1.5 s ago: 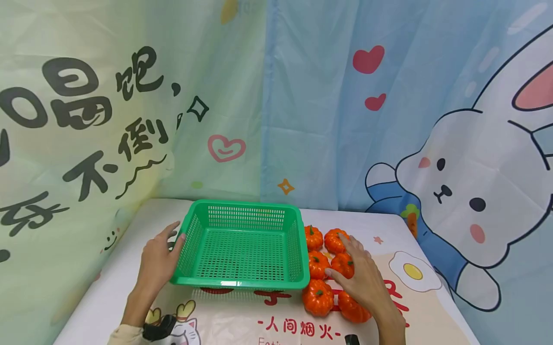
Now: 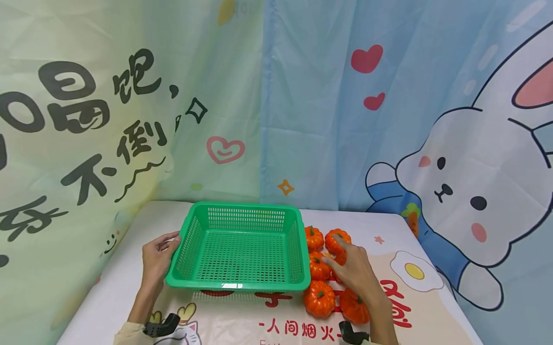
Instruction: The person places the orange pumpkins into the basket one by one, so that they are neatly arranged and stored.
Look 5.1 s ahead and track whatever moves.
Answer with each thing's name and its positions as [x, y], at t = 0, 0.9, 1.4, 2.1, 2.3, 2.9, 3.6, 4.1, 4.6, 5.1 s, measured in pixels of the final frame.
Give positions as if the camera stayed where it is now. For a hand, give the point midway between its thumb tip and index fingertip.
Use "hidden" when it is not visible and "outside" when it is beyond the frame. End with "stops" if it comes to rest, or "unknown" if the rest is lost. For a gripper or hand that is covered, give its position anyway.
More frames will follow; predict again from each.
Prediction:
right hand: [333, 245] [329, 238] [326, 236] [323, 234] [322, 234] [320, 232] [319, 229] [316, 229] stops

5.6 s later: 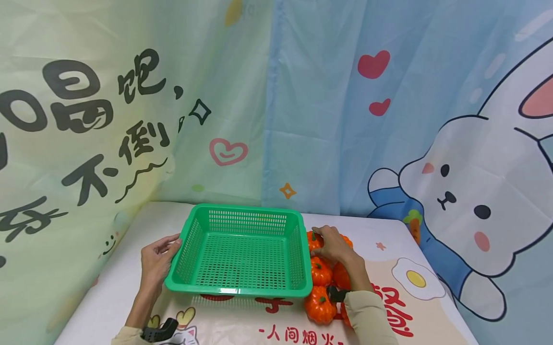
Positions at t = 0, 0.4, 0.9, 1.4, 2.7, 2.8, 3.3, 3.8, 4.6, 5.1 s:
small orange pumpkin: [314, 242] [315, 242] [315, 242] [316, 242] [320, 241] [320, 241] [323, 240] stops
right hand: [315, 242] [314, 243] [316, 246] [317, 244] [322, 240] [323, 240] [326, 239] stops

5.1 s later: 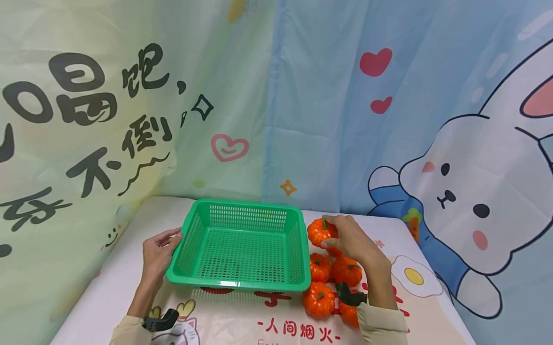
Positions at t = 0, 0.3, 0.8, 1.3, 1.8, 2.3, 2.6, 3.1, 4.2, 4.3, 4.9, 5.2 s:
small orange pumpkin: [321, 233] [318, 233] [313, 233] [302, 236] [289, 240] [283, 246] [279, 247] [272, 250] [250, 257] [248, 258] [237, 261] [233, 261]
right hand: [326, 231] [321, 231] [316, 230] [308, 232] [295, 234] [286, 241] [283, 243] [275, 247] [253, 254] [251, 255] [241, 258] [237, 259]

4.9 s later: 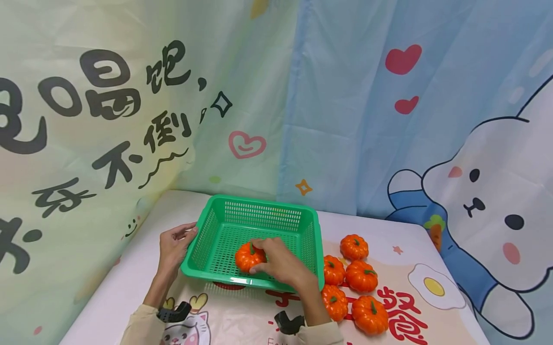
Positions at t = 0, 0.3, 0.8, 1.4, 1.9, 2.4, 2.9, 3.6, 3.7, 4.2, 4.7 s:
small orange pumpkin: [251, 259] [246, 259] [240, 259] [233, 261] [227, 262] [222, 262] stops
right hand: [254, 256] [250, 257] [244, 259] [239, 264] [234, 264] [229, 263] [227, 263] [227, 259] [227, 260] [227, 258] [231, 256]

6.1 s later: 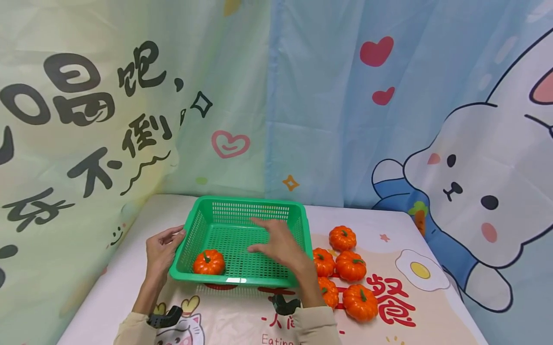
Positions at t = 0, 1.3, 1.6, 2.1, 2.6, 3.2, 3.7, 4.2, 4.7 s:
right hand: [256, 232] [284, 223] [291, 221] [307, 219] [322, 217] [333, 220] [341, 223] [345, 226] [347, 231]

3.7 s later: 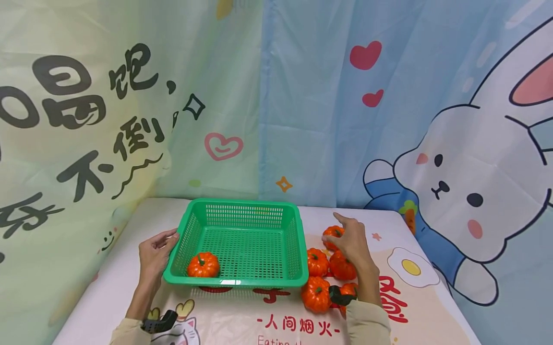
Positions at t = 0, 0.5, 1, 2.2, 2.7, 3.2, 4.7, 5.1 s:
right hand: [334, 222] [338, 226] [340, 231] [340, 232] [341, 233] [340, 232] [341, 227] [340, 226]

